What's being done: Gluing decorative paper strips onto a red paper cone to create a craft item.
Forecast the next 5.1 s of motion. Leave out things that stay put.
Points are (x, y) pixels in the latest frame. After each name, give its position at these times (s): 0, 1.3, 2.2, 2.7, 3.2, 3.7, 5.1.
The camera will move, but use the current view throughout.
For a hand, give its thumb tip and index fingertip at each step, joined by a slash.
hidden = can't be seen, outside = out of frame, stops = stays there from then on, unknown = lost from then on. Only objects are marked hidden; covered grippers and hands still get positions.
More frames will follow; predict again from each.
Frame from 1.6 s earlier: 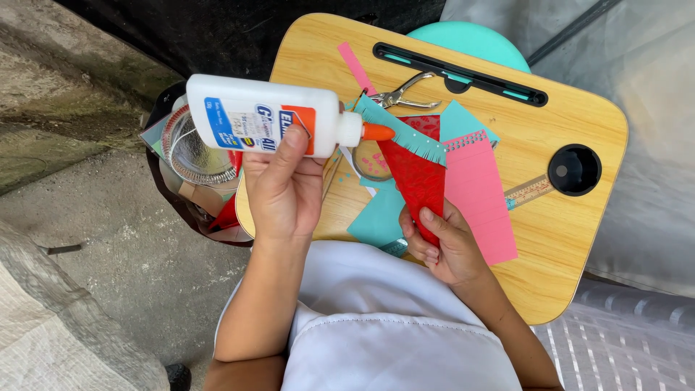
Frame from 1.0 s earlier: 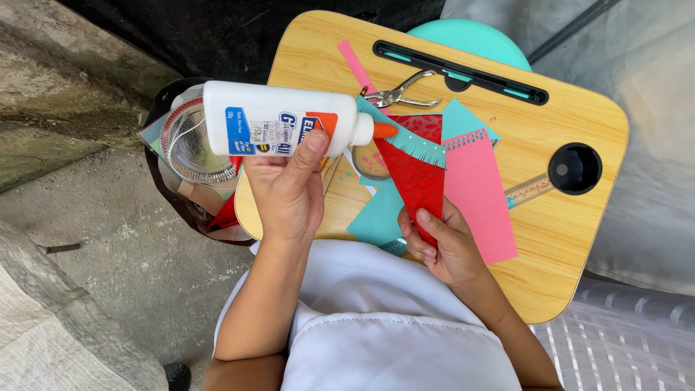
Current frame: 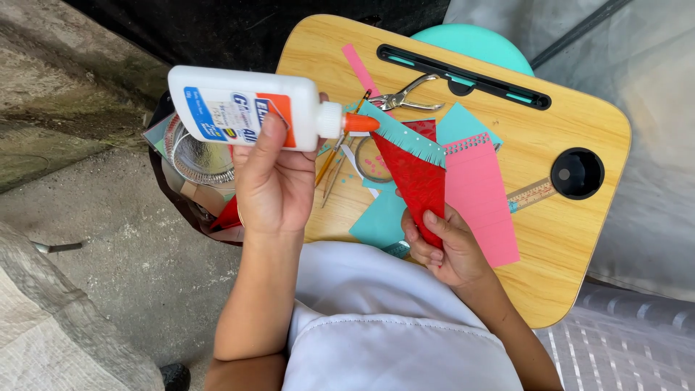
white glue bottle with orange tip: (256, 110) (263, 113) (267, 112) (269, 114) (256, 112) (240, 108) (222, 106)
left hand: (275, 117)/(271, 89) (290, 124)/(268, 98) (304, 123)/(270, 95) (309, 126)/(270, 98) (287, 122)/(259, 96) (266, 112)/(251, 91) (239, 106)/(242, 84)

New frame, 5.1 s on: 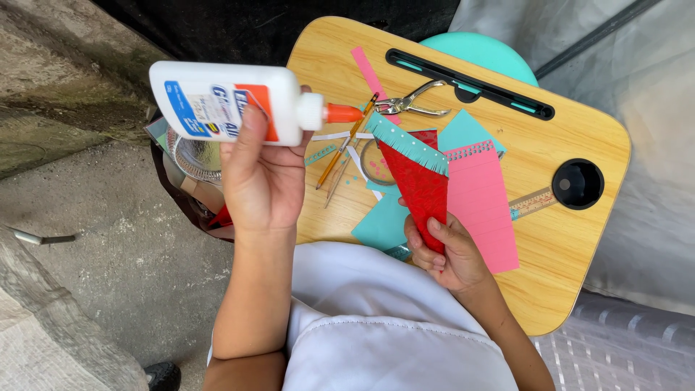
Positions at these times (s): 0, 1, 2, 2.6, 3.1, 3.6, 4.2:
white glue bottle with orange tip: (237, 104) (309, 80) (320, 71) (321, 83) stops
red paper cone with teal fringe: (419, 181) (444, 186) (519, 177) (524, 184) (471, 153) (503, 159) (491, 159)
wooden skewer: (342, 169) (342, 169) (342, 169) (342, 169) (358, 164) (366, 170) (327, 155)
left hand: (253, 105)/(256, 83) (290, 67)/(306, 62) (300, 69)/(322, 68) (313, 141)/(314, 136) (336, 197)/(326, 200) (326, 211)/(325, 209) (341, 195)/(335, 182)
right hand: (430, 214)/(421, 226) (452, 217)/(441, 230) (516, 228)/(490, 207) (484, 236)/(491, 202) (445, 194)/(481, 189) (489, 201)/(482, 181) (476, 204)/(481, 181)

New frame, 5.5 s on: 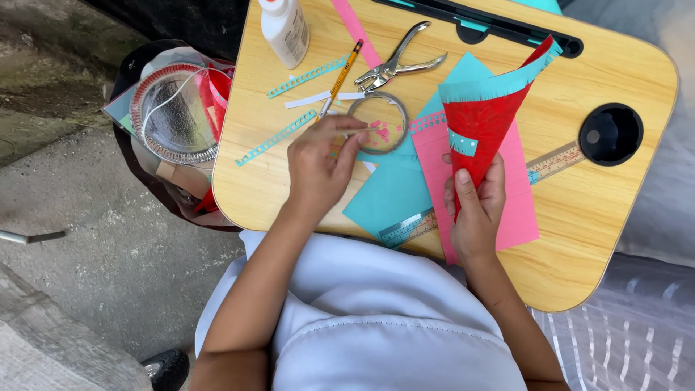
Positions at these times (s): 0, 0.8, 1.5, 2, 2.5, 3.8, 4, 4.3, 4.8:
red paper cone with teal fringe: (484, 125) (468, 132) (465, 132) (471, 130) (479, 127) (476, 128) (477, 126) (468, 134) (462, 145)
wooden skewer: (335, 131) (383, 233) (363, 215) (307, 115) (307, 125) (317, 134) (283, 120) (315, 125) (335, 223)
tiny pink paper dot: hidden hidden hidden hidden hidden hidden hidden (385, 138) (458, 180)
left hand: (360, 130)/(364, 130) (442, 177)/(446, 175) (430, 173)/(433, 168) (358, 124)/(352, 119) (362, 126)/(359, 122) (356, 131)/(357, 130) (346, 129)/(343, 123) (337, 131)/(339, 127) (429, 198)/(423, 191)
right hand: (464, 168)/(472, 143) (448, 181)/(460, 148) (444, 182)/(456, 149) (457, 172)/(457, 152) (465, 168)/(463, 153) (461, 167)/(462, 153) (463, 167)/(463, 152) (456, 178)/(456, 160) (446, 192)/(453, 169)

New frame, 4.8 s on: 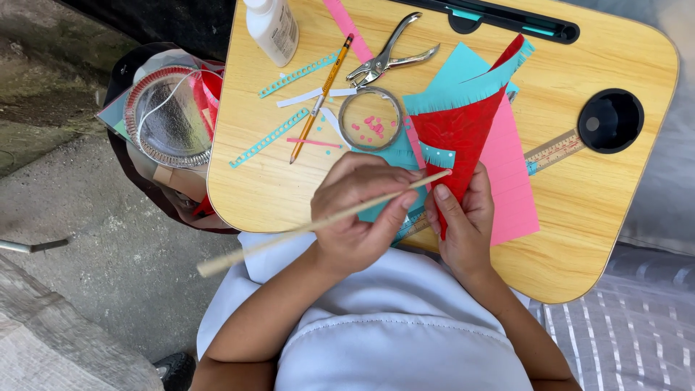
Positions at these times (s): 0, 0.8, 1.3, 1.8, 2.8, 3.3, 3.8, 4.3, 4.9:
wooden skewer: (326, 222) (356, 245) (358, 247) (345, 232) (364, 246) (362, 241) (336, 207) (255, 143) (301, 151)
tiny pink paper dot: (450, 172) (441, 160) (442, 161) (442, 159) (440, 158) (441, 157) (442, 158) (460, 146) (461, 143)
left hand: (421, 192)/(414, 185) (423, 188)/(423, 185) (424, 189)/(424, 187) (421, 183)/(420, 180) (421, 186)/(428, 185) (420, 186)/(425, 185) (408, 174)/(409, 169) (324, 125)/(320, 124) (340, 136)/(342, 134)
right hand: (441, 185)/(448, 161) (436, 189)/(446, 161) (435, 189)/(445, 163) (435, 189)/(442, 159) (433, 189)/(436, 163) (433, 189)/(437, 163) (431, 189)/(433, 163) (448, 177)/(444, 156) (447, 173)/(445, 154)

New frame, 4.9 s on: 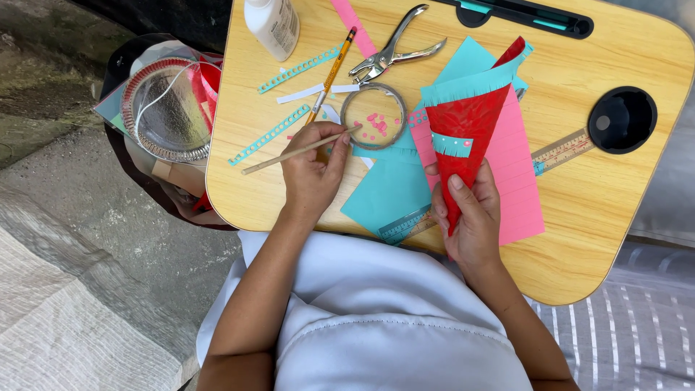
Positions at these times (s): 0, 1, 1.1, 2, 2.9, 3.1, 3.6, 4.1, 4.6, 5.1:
red paper cone with teal fringe: (465, 130) (441, 138) (442, 139) (445, 140) (446, 141) (447, 142) (451, 139) (453, 137) (452, 138) (445, 144)
wooden skewer: (302, 150) (314, 141) (314, 148) (318, 171) (319, 178) (319, 179) (256, 144) (294, 147) (270, 144) (330, 209)
tiny pink paper dot: (468, 143) (444, 152) (445, 153) (445, 156) (447, 159) (448, 159) (462, 150) (465, 146) (464, 148) (456, 153)
tiny pink paper dot: hidden (420, 150) (429, 155) (435, 157) (437, 159) (437, 159) (452, 149) (454, 145) (452, 148) (445, 153)
tiny pink paper dot: hidden hidden hidden hidden hidden hidden hidden hidden (368, 124) (434, 159)
left hand: (343, 134)/(345, 133) (362, 147)/(359, 141) (373, 153)/(367, 146) (393, 166)/(388, 156) (394, 170)/(390, 162) (394, 171)/(390, 163) (325, 125)/(318, 123) (340, 131)/(338, 129) (333, 132)/(328, 129) (401, 177)/(400, 172)
right hand: (453, 174)/(451, 154) (436, 186)/(433, 166) (435, 188)/(432, 166) (435, 190)/(433, 164) (433, 190)/(436, 167) (434, 190)/(435, 167) (450, 186)/(436, 165) (452, 183)/(441, 160) (450, 184)/(438, 163) (444, 190)/(432, 169)

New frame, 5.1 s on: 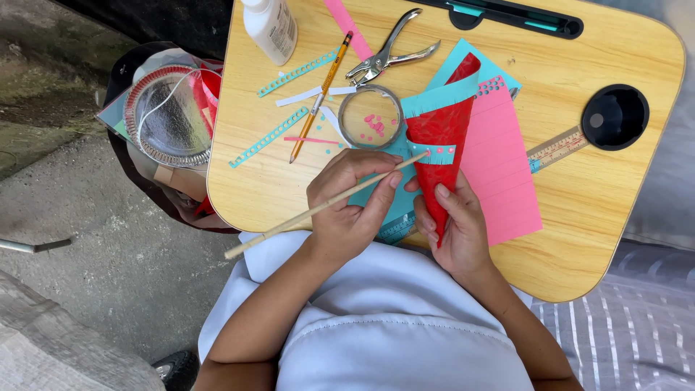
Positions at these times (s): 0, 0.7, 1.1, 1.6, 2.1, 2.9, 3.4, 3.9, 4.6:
red paper cone with teal fringe: (440, 141) (438, 142) (439, 142) (443, 139) (468, 130) (458, 133) (440, 141) stops
wooden skewer: (327, 204) (339, 219) (349, 229) (280, 166) (293, 143) (284, 158) (337, 220) (342, 224) (328, 212)
tiny pink paper dot: (440, 150) (437, 152) (437, 153) (452, 149) (474, 151) (468, 153) (453, 155) stops
tiny pink paper dot: (428, 153) (423, 151) (423, 151) (439, 149) (462, 151) (457, 153) (444, 155) stops
left hand: (396, 172)/(395, 167) (400, 171)/(400, 169) (407, 175)/(406, 175) (352, 149)/(347, 144) (344, 130)/(342, 127) (348, 138)/(347, 135) (405, 175)/(405, 174) (406, 176)/(406, 174) (400, 173)/(399, 173)
right hand: (440, 187)/(428, 166) (437, 187)/(425, 163) (435, 188)/(426, 160) (463, 176)/(425, 168) (476, 174)/(445, 163) (468, 178)/(436, 162) (456, 180)/(419, 173) stops

